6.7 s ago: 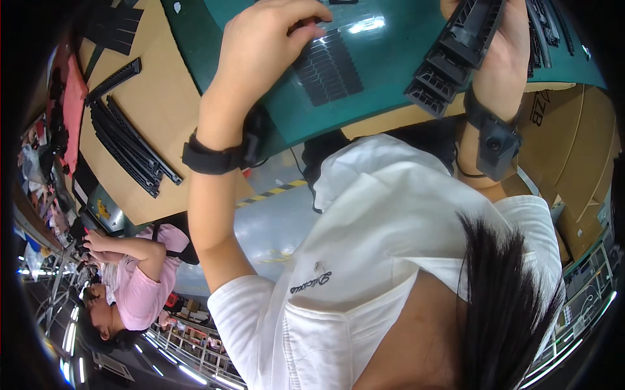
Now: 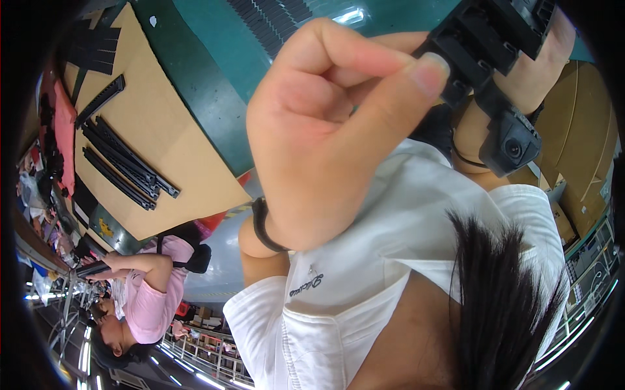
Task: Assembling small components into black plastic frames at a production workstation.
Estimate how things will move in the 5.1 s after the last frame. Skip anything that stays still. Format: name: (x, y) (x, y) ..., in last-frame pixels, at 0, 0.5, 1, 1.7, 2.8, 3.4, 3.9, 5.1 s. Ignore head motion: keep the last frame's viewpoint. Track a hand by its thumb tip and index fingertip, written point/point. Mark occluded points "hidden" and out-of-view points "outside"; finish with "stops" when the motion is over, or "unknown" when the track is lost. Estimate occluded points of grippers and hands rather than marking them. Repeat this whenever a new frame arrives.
stack of black plastic frames: (488, 39) (472, 42) (454, 17) outside (477, 37) (480, 56) (139, 84) (123, 162)
left hand: (394, 75)/(394, 77) (314, 52)/(288, 12) (379, 33)/(328, 27) (349, 18)/(354, 41) (405, 24)/(377, 56) (425, 20)/(377, 33) (184, 110)/(178, 116) (394, 19)/outside

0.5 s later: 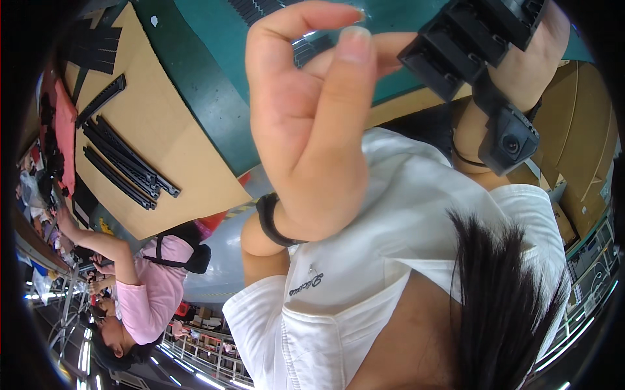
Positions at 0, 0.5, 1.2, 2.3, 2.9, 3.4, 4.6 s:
stack of black plastic frames: (474, 41) (456, 16) outside (479, 35) (481, 54) (141, 82) (124, 160)
left hand: (318, 49)/(292, 10) (382, 31)/(331, 25) (353, 16)/(356, 39) (408, 21)/(381, 53) (428, 18)/(380, 31) (185, 108)/(179, 114) (396, 18)/outside

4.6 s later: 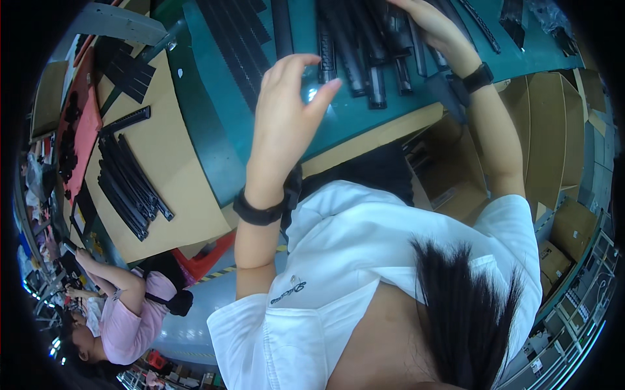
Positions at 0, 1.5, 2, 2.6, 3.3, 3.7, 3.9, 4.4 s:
stack of black plastic frames: hidden (280, 94) (273, 67) (241, 73) (230, 111) (268, 88) (282, 81) (254, 66)
left hand: (333, 84)/(315, 60) (281, 104)/(289, 80) (290, 100)/(301, 92) (238, 114)/(231, 101) (237, 129)/(259, 105) (281, 133)/(262, 100) (278, 128)/(267, 100) (291, 118)/(285, 103)
right hand: outside/(376, 10) (292, 70)/(246, 49) outside/(250, 14) outside (245, 130)/(261, 149) (248, 63)/(232, 67) (277, 22)/(254, 14) (239, 56)/(256, 8)

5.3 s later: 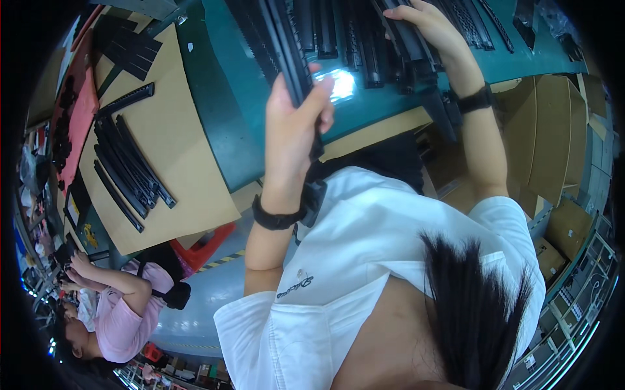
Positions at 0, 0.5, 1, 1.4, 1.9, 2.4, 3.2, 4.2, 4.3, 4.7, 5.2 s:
stack of black plastic frames: (287, 54) (315, 64) (328, 42) (348, 58) (343, 78) (345, 83) (334, 94) (414, 96) (408, 98) (405, 100) (408, 90)
left hand: (327, 75)/(320, 68) (350, 67)/(335, 65) (371, 61)/(338, 47) (377, 68)/(360, 61) (344, 79)/(353, 80) (339, 79)/(361, 76) (339, 65)/(352, 75) (303, 75)/(297, 67) (299, 90)/(302, 82) (309, 86)/(308, 82) (351, 85)/(347, 81)
right hand: (385, 12)/(386, 6) (345, 38)/(338, 31) (371, 16)/(369, 4) (367, 20)/(354, 20) (392, 1)/(368, 3) (365, 4)/(350, 14) (320, 52)/(311, 29) (431, 27)/(398, 21) (420, 31)/(399, 28) (418, 25)/(389, 22) (451, 4)/outside

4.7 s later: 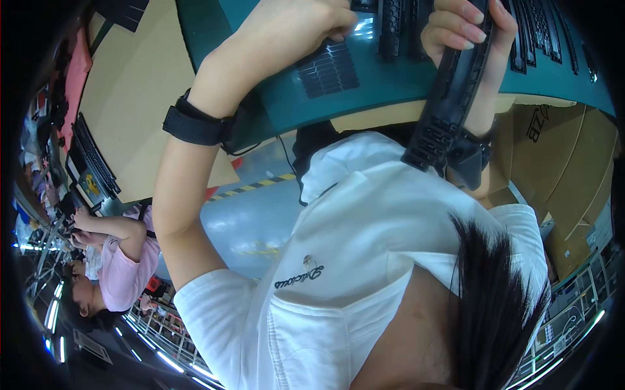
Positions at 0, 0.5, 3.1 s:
stack of black plastic frames: (453, 86) (461, 78) (474, 83)
left hand: (335, 39)/(334, 33) (392, 61)/(386, 52) (325, 37)/(333, 28)

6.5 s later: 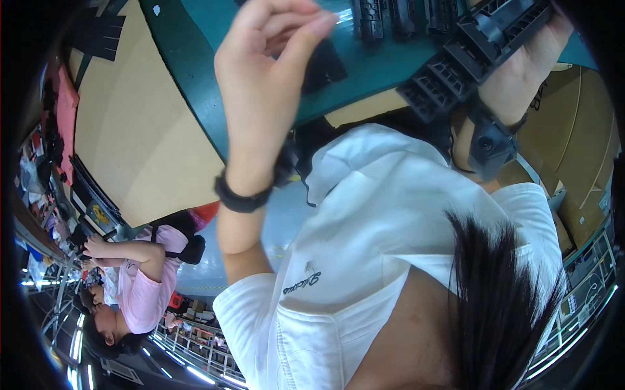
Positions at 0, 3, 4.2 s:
stack of black plastic frames: (477, 54) (497, 55) (483, 54)
left hand: (304, 18)/(301, 8) (424, 47)/(414, 36) (448, 60)/(424, 32)

